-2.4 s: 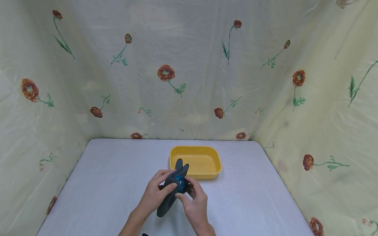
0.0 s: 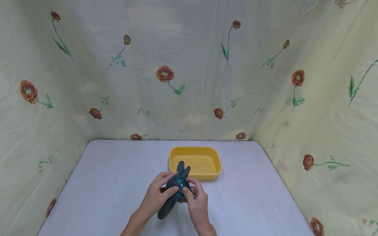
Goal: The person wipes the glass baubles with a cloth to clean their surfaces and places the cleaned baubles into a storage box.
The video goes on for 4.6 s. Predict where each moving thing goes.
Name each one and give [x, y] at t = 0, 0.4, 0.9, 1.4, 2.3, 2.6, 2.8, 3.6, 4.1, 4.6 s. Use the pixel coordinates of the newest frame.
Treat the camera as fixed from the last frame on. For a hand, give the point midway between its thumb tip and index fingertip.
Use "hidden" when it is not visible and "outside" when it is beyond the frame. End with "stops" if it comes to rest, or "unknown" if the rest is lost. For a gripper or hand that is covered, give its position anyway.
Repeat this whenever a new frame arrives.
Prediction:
right hand: [192, 177] [192, 177] [190, 177] [190, 178] [188, 180] [188, 180] [187, 181] [186, 182] [188, 181] [189, 180]

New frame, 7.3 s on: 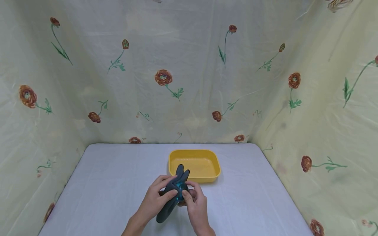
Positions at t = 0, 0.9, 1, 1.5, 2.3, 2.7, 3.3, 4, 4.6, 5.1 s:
right hand: [191, 179] [190, 180] [190, 181] [189, 181] [186, 182] [186, 183] [185, 184] [185, 186] [188, 184] [189, 183]

